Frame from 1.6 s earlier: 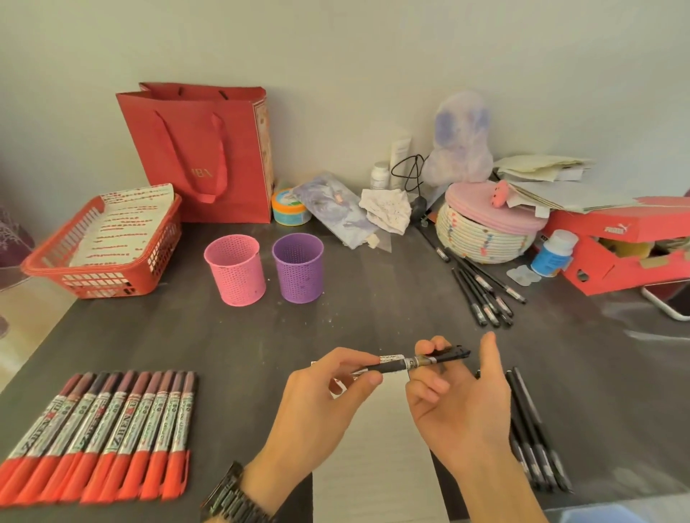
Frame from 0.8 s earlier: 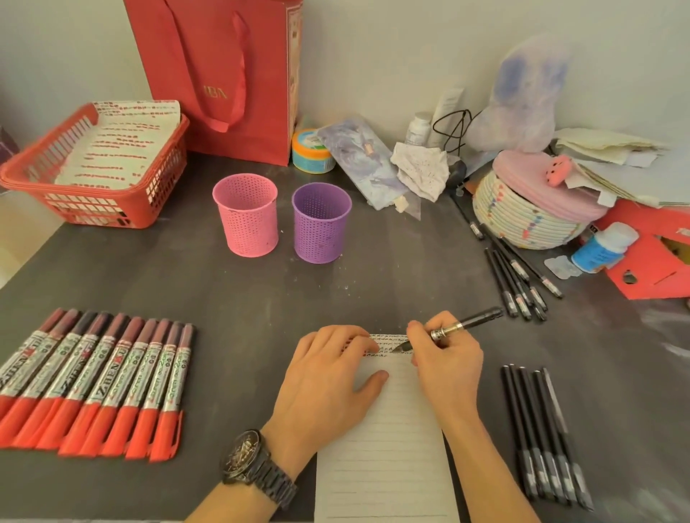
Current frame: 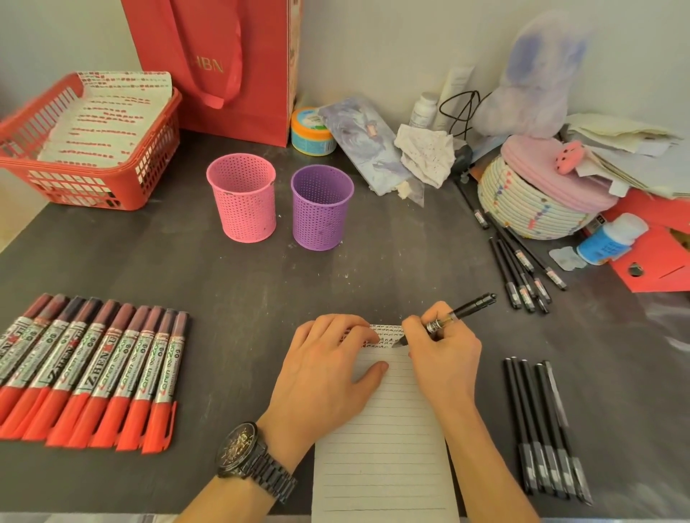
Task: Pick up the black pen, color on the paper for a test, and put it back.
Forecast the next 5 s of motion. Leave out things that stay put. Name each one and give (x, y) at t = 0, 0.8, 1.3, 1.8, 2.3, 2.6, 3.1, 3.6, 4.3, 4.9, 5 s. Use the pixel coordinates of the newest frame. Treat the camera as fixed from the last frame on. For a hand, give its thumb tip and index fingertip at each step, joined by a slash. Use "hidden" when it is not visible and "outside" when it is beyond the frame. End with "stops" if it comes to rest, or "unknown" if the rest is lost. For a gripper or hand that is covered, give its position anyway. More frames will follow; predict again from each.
black retractable pen: (444, 320) (460, 341) (445, 342) (439, 321) (645, 419) outside outside hidden hidden hidden hidden
left hand: (383, 361)/(375, 341) (393, 352)/(386, 349) (395, 349)/(383, 345) (387, 300)/(399, 288) (599, 381)/(595, 372) (675, 440)/(666, 397) (683, 445)/outside (675, 441)/(684, 402) (602, 386)/(614, 345) (349, 362)/(346, 331) (350, 361)/(347, 331)
right hand: (411, 319)/(423, 336) (456, 309)/(414, 340) (530, 313)/(486, 339) (492, 325)/(460, 334) outside/(677, 469) outside outside outside outside (510, 285)/(512, 274) (492, 270)/(501, 259)

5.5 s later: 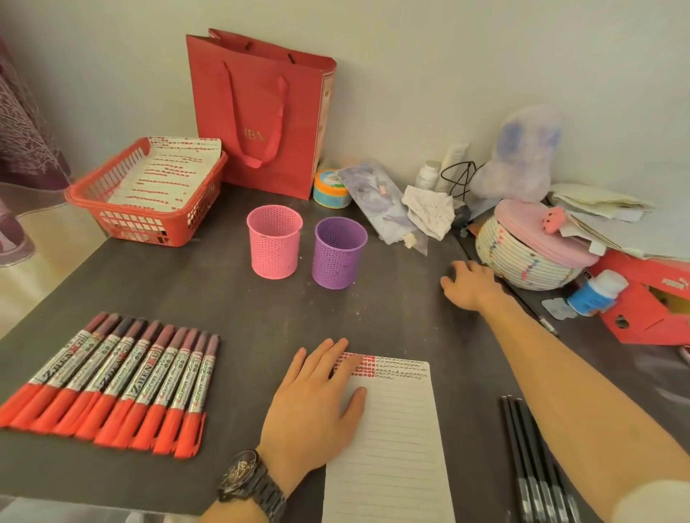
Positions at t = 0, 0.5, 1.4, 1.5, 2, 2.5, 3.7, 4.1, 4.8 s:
black capped pen: (461, 246) (452, 288) (427, 405) (432, 416) (436, 407) (463, 376) (459, 384) stops
left hand: (362, 385)/(360, 353) (364, 385)/(360, 353) (398, 414)/(405, 403) (398, 421)/(388, 437) (419, 418)/(360, 423) (396, 397)/(385, 368) (391, 393)/(377, 367) stops
right hand: (444, 277)/(456, 263) (448, 267)/(474, 254) (398, 419)/(400, 410) (412, 413)/(402, 424) (456, 389)/(441, 401) (432, 340)/(423, 351) (414, 354)/(420, 379) stops

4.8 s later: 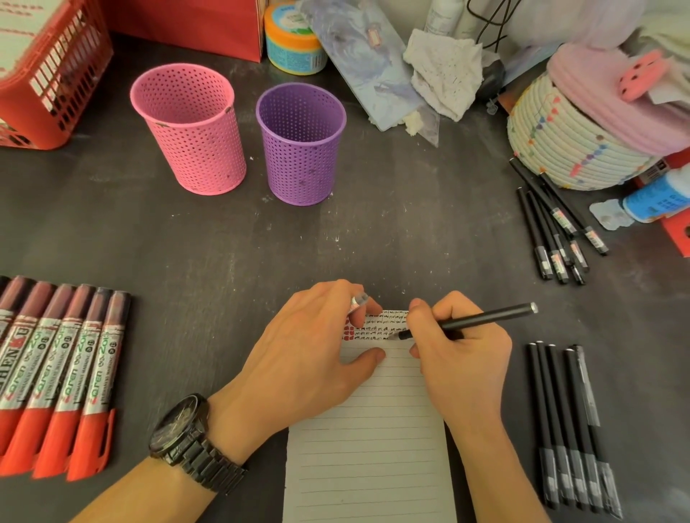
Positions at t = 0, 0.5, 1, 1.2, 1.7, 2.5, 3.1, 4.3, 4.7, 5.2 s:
black capped pen: (464, 322) (464, 322) (490, 321) (484, 324) (472, 324) (447, 319) (443, 315) (610, 423) stops
black capped pen: (534, 233) (534, 233) (534, 233) (534, 233) (534, 233) (534, 233) (534, 233) (534, 233) (534, 233) (530, 218)
lined sheet of paper: (369, 421) (369, 421) (370, 407) (368, 408) (364, 404) stops
left hand: (384, 356)/(363, 327) (383, 358)/(364, 327) (364, 307)/(363, 326) (368, 308)/(369, 311) (368, 319)/(375, 294) (368, 316)/(385, 287) (374, 326)/(383, 301) (384, 367)/(387, 316) (383, 362)/(381, 318) (381, 364)/(380, 311)
right hand: (417, 300)/(425, 334) (419, 300)/(425, 335) (469, 291)/(438, 300) (458, 299)/(447, 310) (456, 308)/(451, 316) (427, 300)/(418, 314) (420, 304)/(412, 307) (607, 427)/(604, 403) (604, 411)/(609, 396) (524, 246)/(537, 233)

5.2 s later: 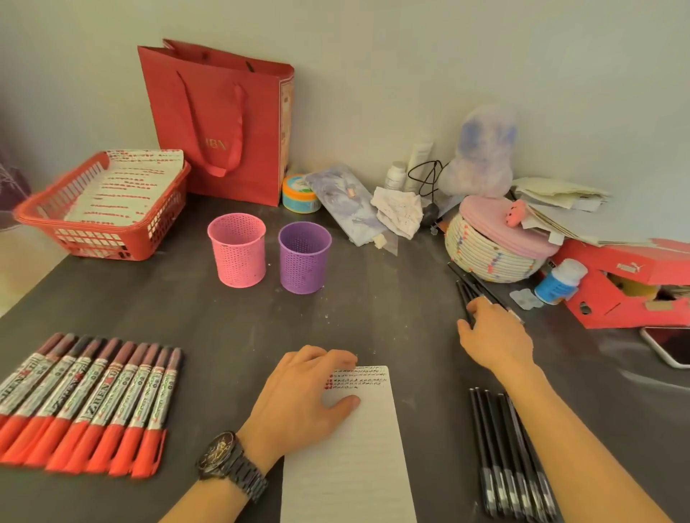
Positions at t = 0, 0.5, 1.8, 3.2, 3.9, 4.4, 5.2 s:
black capped pen: (465, 301) (402, 315) (411, 360) (408, 362) (430, 360) (421, 376) (404, 377)
lined sheet of paper: (347, 455) (347, 455) (347, 455) (347, 455) (347, 455) (350, 441) (350, 447)
left hand: (357, 397)/(356, 360) (367, 395)/(358, 359) (357, 391)/(333, 372) (359, 392)/(337, 376) (357, 390)/(337, 377) (345, 361)/(353, 351) (349, 380)/(350, 358)
right hand: (460, 319)/(469, 311) (390, 337)/(384, 333) (373, 337)/(381, 364) (376, 355)/(382, 371) (396, 332)/(401, 361) (402, 362)/(398, 371) (386, 365)/(383, 369)

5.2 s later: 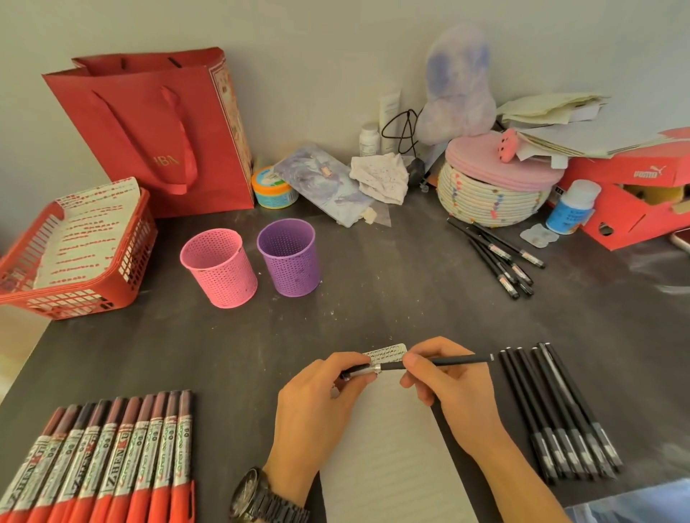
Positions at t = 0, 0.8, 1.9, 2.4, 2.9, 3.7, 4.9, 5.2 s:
black capped pen: (426, 362) (408, 361) (635, 380) (605, 413) (594, 407) hidden (591, 402) (591, 402)
black capped pen: (494, 269) (494, 269) (494, 269) (494, 269) (494, 269) (462, 293) (449, 347) (440, 330)
left hand: (369, 379)/(364, 354) (368, 377)/(370, 351) (369, 381)/(368, 366) (368, 379)/(368, 368) (367, 378)/(367, 367) (366, 371)/(367, 362) (386, 385)/(353, 380) (384, 386)/(350, 379)
right hand: (403, 354)/(402, 360) (404, 355)/(395, 355) (607, 388)/(605, 351) (598, 409)/(581, 370) (559, 351)/(556, 340) (474, 310)/(477, 321) (432, 325)/(433, 351) (399, 315)/(399, 326)

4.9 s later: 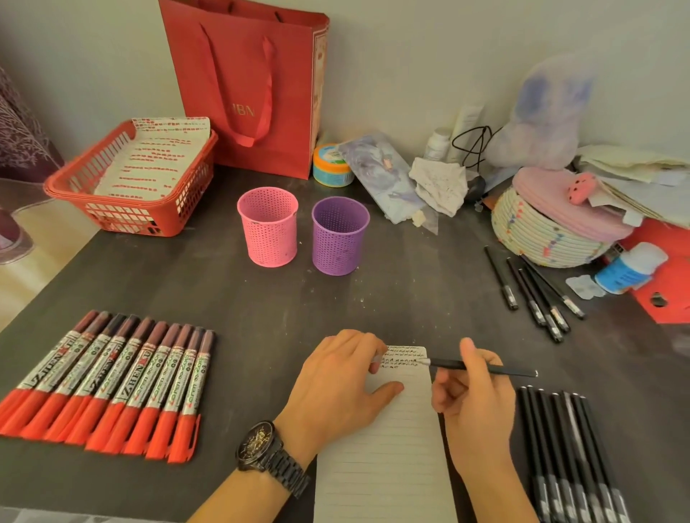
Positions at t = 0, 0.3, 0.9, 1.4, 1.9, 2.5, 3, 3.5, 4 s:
black capped pen: (477, 367) (473, 347) (454, 354) (453, 353) (455, 353) (473, 354) (471, 355) (456, 357) (448, 357)
left hand: (402, 385)/(373, 369) (400, 385)/(370, 367) (399, 387)/(371, 365) (399, 387)/(369, 367) (400, 388)/(370, 368) (383, 357)/(379, 363) (383, 353)/(387, 329) (382, 355)/(388, 339) (380, 353)/(386, 338)
right hand: (465, 341)/(460, 365) (437, 321)/(432, 332) (418, 341)/(428, 364) (418, 342)/(426, 358) (419, 342)/(428, 363) (432, 327)/(436, 346) (449, 340)/(444, 348) (440, 346)/(431, 348) (428, 345)/(421, 347)

